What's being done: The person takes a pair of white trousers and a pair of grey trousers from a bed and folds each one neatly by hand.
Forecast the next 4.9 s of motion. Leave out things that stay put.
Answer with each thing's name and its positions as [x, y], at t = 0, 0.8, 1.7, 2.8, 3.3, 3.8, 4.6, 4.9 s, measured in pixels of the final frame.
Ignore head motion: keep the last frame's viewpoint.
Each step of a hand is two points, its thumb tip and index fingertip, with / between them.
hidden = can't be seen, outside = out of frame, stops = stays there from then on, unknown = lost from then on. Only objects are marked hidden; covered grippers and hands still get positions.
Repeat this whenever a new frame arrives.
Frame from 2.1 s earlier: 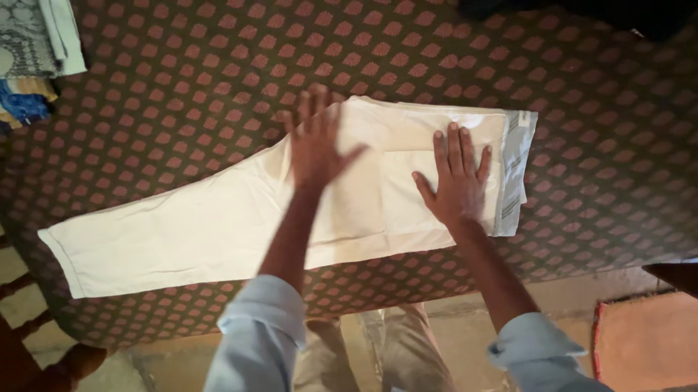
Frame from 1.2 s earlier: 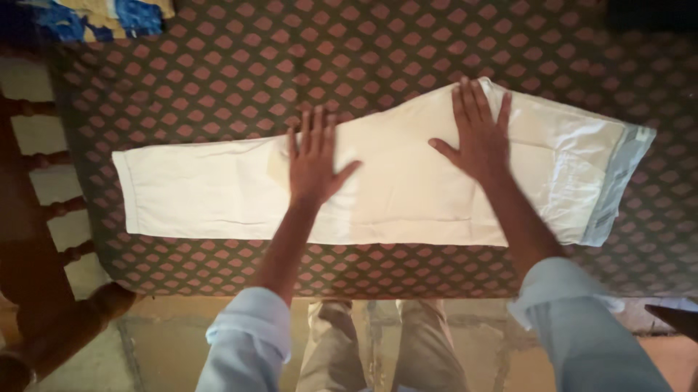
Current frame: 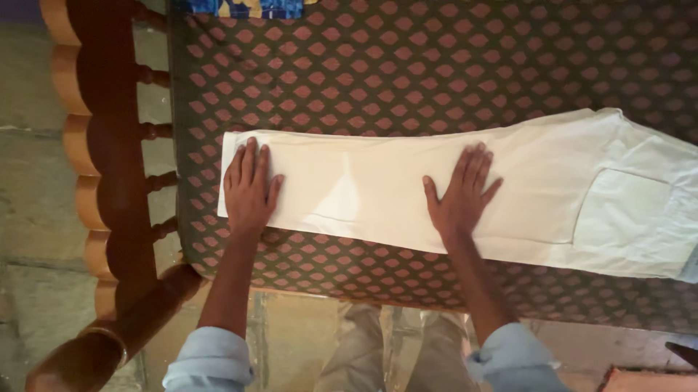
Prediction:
white trousers: [469, 196] [469, 196] [469, 196] [416, 191] [370, 164] [356, 168] [353, 170] [363, 174]
left hand: [278, 174]/[263, 146] [249, 153]/[232, 148] [478, 213]/[464, 171] [392, 204]/[379, 172] [280, 181]/[265, 148] [259, 188]/[249, 168] [251, 174]/[240, 158] [262, 174]/[253, 158]
right hand: [421, 177]/[466, 147] [341, 206]/[359, 165] [659, 280]/[693, 298] [378, 293]/[370, 266] [405, 267]/[424, 249] [410, 271]/[422, 246] [460, 184]/[473, 182] [484, 186]/[481, 189]

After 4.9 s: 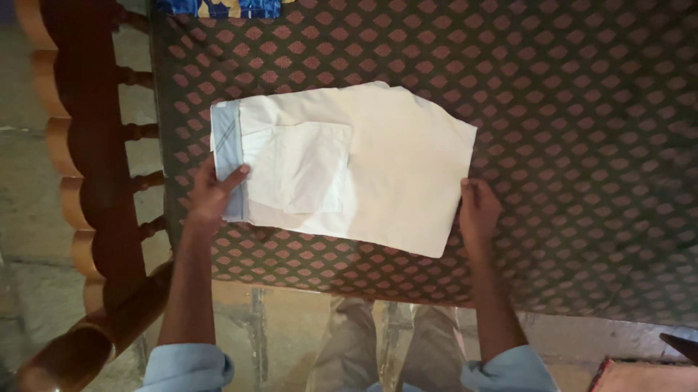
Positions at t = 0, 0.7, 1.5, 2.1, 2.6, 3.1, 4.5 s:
white trousers: [347, 169] [332, 167] [359, 145] [400, 192] stops
left hand: [246, 170]/[237, 154] [224, 159]/[192, 138] [248, 158]/[234, 134] [266, 174]/[274, 166] [308, 163]/[282, 162] [321, 169]/[301, 139] [293, 163]/[293, 165]
right hand: [466, 180]/[463, 183] [447, 188]/[449, 186] [489, 167]/[488, 157] [533, 218]/[518, 210] [458, 225]/[470, 214] [360, 252]/[364, 218] [468, 254]/[486, 234]

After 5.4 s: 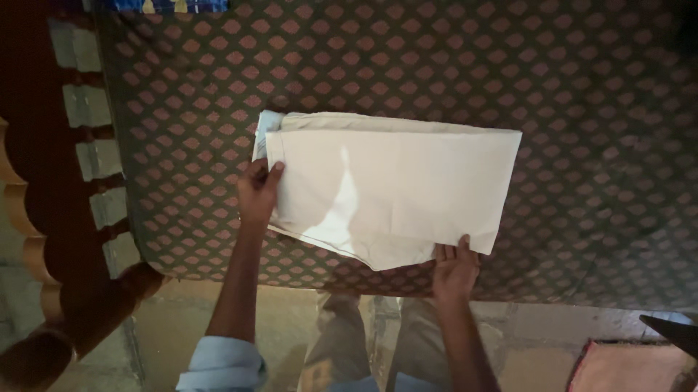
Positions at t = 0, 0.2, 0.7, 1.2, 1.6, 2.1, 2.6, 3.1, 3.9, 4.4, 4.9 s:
white trousers: [384, 189] [381, 190] [374, 190] [374, 190] [370, 194] [313, 190] [317, 195] [303, 200] stops
left hand: [281, 164]/[280, 163] [283, 169]/[280, 169] [375, 174]/[360, 136] [377, 175]/[359, 136] [406, 199]/[391, 160] [331, 199]/[343, 197] [262, 167]/[263, 163] [256, 169]/[245, 152] [328, 204]/[296, 155] [320, 196]/[292, 157] [310, 214]/[302, 177]
right hand: [465, 238]/[467, 230] [470, 242]/[471, 236] [377, 180]/[405, 139] [466, 189]/[515, 159] [465, 235]/[474, 207] [316, 261]/[337, 202] [328, 254]/[333, 226] [308, 249]/[323, 210] [339, 156]/[368, 120] [312, 302]/[311, 265] [292, 231]/[305, 189]

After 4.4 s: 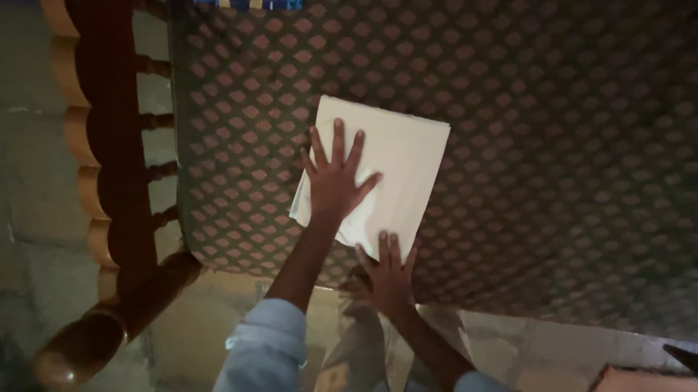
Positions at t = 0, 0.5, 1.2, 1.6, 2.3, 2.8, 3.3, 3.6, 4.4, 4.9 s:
white trousers: [374, 176] [374, 176] [370, 167] [330, 186] [342, 170] [379, 173] [378, 180] stops
left hand: [380, 174]/[360, 131] [366, 191]/[365, 153] [327, 159]/[301, 141] [306, 185]/[300, 163] [365, 202]/[369, 181] [342, 165]/[316, 145] [339, 164]/[335, 138] [376, 168]/[366, 126] [343, 180]/[322, 149] [337, 218]/[328, 187]
right hand: [354, 278]/[359, 242] [346, 206]/[366, 166] [406, 210]/[439, 179] [366, 239]/[376, 200] [389, 182]/[407, 162] [415, 179]/[455, 151] [365, 199]/[377, 163] [373, 185]/[390, 145] [370, 189]/[393, 148] [370, 220]/[378, 184]

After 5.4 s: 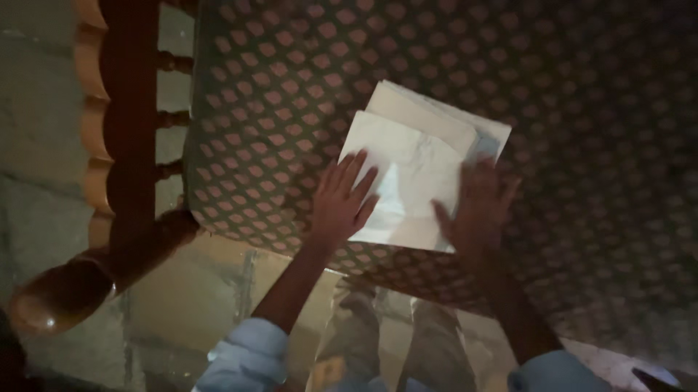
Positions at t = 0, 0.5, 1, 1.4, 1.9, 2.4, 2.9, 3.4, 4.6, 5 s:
white trousers: [422, 169] [422, 169] [388, 177] [241, 145] [248, 149] stops
left hand: [379, 200]/[377, 167] [404, 149]/[386, 94] [337, 178]/[323, 174] [189, 159]/[175, 151] [213, 150]/[202, 120] [558, 218]/[577, 207] outside [669, 212]/[660, 152] [613, 229]/[601, 139] [610, 229]/[604, 136]
right hand: [432, 200]/[464, 161] [447, 162]/[494, 129] [432, 202]/[452, 174] [296, 166]/[311, 137] [316, 179]/[324, 162] [578, 255]/[586, 239] outside outside outside outside

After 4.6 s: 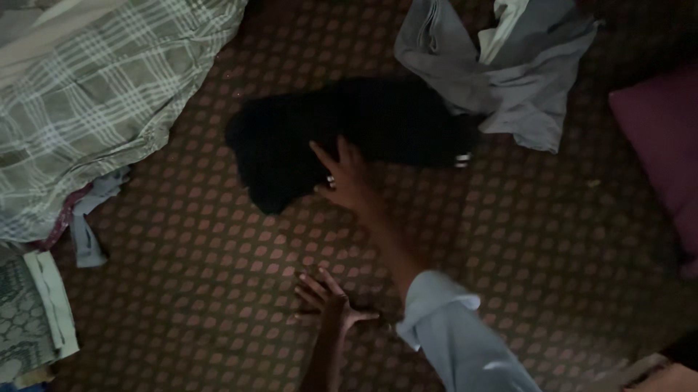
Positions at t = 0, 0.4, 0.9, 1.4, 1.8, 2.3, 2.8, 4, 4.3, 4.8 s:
grey trousers: [507, 65] [507, 65] [542, 119] [413, 342] outside outside [383, 324] [376, 285] [374, 257] [390, 259]
black garment: [344, 131] [347, 146] stops
left hand: [377, 310]/[318, 265] [375, 313]/[314, 266] [375, 304]/[314, 257] [300, 312]/[303, 302] [242, 347]/[242, 339] outside outside [150, 380]/[130, 351] [203, 383]/[159, 388] outside
right hand: [317, 190]/[314, 145] [445, 94]/[481, 62] [477, 208]/[499, 202] outside outside [468, 323]/[481, 294] [570, 261]/[584, 251] [588, 215]/[608, 202] [554, 236]/[578, 219] [561, 228]/[583, 228]

